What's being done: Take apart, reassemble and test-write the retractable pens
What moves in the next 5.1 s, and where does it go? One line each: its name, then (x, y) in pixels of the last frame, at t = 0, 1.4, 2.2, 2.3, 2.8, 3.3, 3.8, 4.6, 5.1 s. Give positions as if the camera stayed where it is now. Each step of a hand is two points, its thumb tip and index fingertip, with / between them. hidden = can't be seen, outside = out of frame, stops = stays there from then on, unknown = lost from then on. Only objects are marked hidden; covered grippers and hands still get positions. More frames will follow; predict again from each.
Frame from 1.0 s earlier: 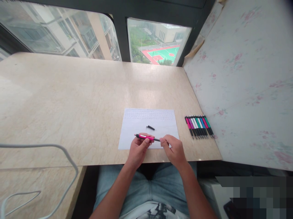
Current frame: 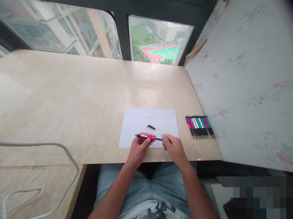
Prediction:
pink retractable pen: (148, 137) (147, 135) (146, 135) (146, 136) (146, 134) (148, 135) (150, 137) (150, 136) (154, 139)
black pen grip sleeve: (152, 128) (171, 140) hidden hidden hidden hidden hidden hidden hidden
small metal pen tip: (147, 126) (147, 126) (147, 126) (147, 126) (164, 136) (164, 137) hidden hidden hidden
left hand: (150, 139)/(151, 136) (148, 136)/(147, 133) (145, 136)/(145, 134) (145, 136)/(145, 134) (146, 135)/(145, 133) (148, 136)/(147, 134) (151, 138)/(151, 136) (150, 137)/(149, 134) (155, 140)/(154, 138)
right hand: (163, 135)/(165, 148) (174, 142)/(172, 140) (156, 129)/(153, 127) (150, 129)/(147, 124) (165, 136)/(164, 134) (164, 139)/(162, 138) (166, 135)/(164, 133) (166, 137)/(163, 142) (160, 144)/(157, 141)

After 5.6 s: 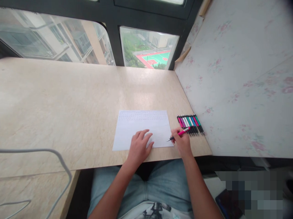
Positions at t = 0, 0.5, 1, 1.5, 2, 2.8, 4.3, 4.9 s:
pink retractable pen: (180, 134) (177, 123) (176, 121) (176, 122) (177, 122) (180, 121) (154, 130) (151, 133)
left hand: (153, 143)/(155, 136) (147, 146)/(148, 137) stops
right hand: (172, 130)/(174, 135) (168, 116)/(167, 120) (168, 116)/(168, 123) (169, 116)/(169, 123) (170, 116)/(170, 123) (173, 116)/(172, 123) (158, 134)/(156, 132) (158, 138)/(156, 137)

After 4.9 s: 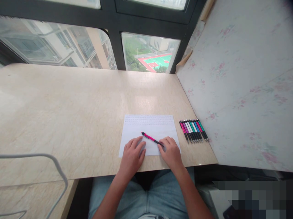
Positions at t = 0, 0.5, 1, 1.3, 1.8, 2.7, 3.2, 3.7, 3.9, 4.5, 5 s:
pink retractable pen: (152, 139) (149, 141) (144, 142) (144, 143) (142, 144) (163, 140) (166, 139) (165, 139) (165, 140) (166, 139) (176, 136)
left hand: (144, 149)/(146, 144) (140, 143)/(142, 147) (139, 140)/(140, 141) (140, 141)/(140, 142) (140, 142)/(133, 132) (142, 147)/(145, 142) stops
right hand: (160, 145)/(158, 143) (159, 146)/(159, 146) (158, 148)/(157, 143) (158, 146)/(155, 146) (151, 153)/(148, 151) (160, 143)/(170, 129) (165, 139)/(173, 129) (164, 139)/(174, 129) (163, 139)/(172, 129) (165, 139)/(174, 129) (174, 136)/(183, 126)

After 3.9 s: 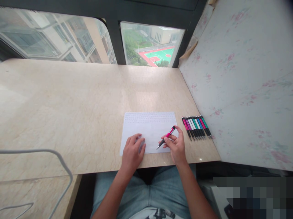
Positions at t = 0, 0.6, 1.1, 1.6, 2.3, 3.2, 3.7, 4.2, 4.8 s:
pink retractable pen: (167, 137) (168, 136) (179, 133) (183, 125) stops
left hand: (143, 144)/(145, 140) (143, 144)/(145, 140) (143, 144)/(145, 140) (143, 143)/(145, 140) (144, 144)/(145, 139) (146, 151)/(147, 151) (146, 150)/(147, 150) (145, 149)/(147, 150) (142, 149)/(146, 146)
right hand: (166, 137)/(174, 126) (167, 136)/(176, 126) (176, 134)/(186, 123) (184, 128)/(185, 126) (184, 131)/(185, 132) (156, 145)/(157, 151) (155, 144)/(157, 151) (162, 139)/(160, 144) (186, 126)/(196, 122)

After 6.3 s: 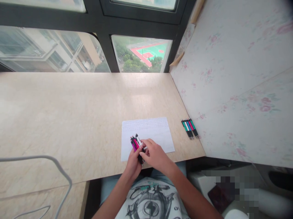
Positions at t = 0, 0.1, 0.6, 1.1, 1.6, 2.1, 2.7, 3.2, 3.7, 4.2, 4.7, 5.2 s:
bunch of pink, purple and white pens: (138, 147) (136, 148) (103, 138) (95, 133) (100, 134) (99, 142) (100, 144) (101, 144) (97, 145) stops
bunch of green, blue and pink pens: (190, 128) (190, 128) (188, 125) (187, 125) (163, 129) (101, 131) (102, 132) (99, 133) stops
left hand: (142, 146)/(143, 141) (141, 146)/(141, 142) (107, 141)/(106, 138) (96, 136)/(94, 132) (106, 139)/(98, 130) (102, 144)/(95, 136) (101, 143)/(91, 137) (100, 143)/(90, 136) (135, 154)/(136, 159) (145, 155)/(145, 161) (145, 154)/(144, 161) (139, 155)/(139, 162)
right hand: (142, 152)/(139, 142) (153, 143)/(151, 136) (187, 131)/(192, 127) (187, 130)/(191, 128) (161, 132)/(162, 133) (104, 135)/(103, 130) (114, 136)/(110, 129) (144, 140)/(139, 136) (156, 145)/(156, 153) (147, 149)/(149, 157) (146, 150)/(149, 157) (144, 144)/(146, 152)

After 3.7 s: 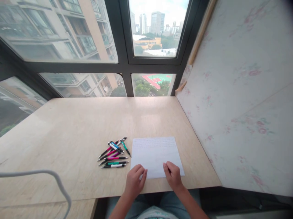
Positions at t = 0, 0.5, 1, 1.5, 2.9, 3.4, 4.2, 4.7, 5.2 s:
green retractable pen: (125, 148) (125, 148) (125, 148) (125, 148) (144, 167) (144, 169) (142, 166) stops
left hand: (144, 171)/(145, 177) (154, 175)/(154, 181) (154, 174)/(153, 181) (148, 173)/(148, 182) (147, 167)/(148, 165) (147, 169)/(149, 167) (145, 166)/(147, 166) (147, 165)/(149, 166) (146, 164)/(147, 166)
right hand: (164, 164)/(165, 174) (156, 168)/(158, 179) (155, 169)/(158, 178) (154, 162)/(155, 172) (157, 165)/(156, 169) (156, 164)/(157, 175) (155, 163)/(154, 173) (155, 163)/(156, 175) (153, 166)/(153, 172)

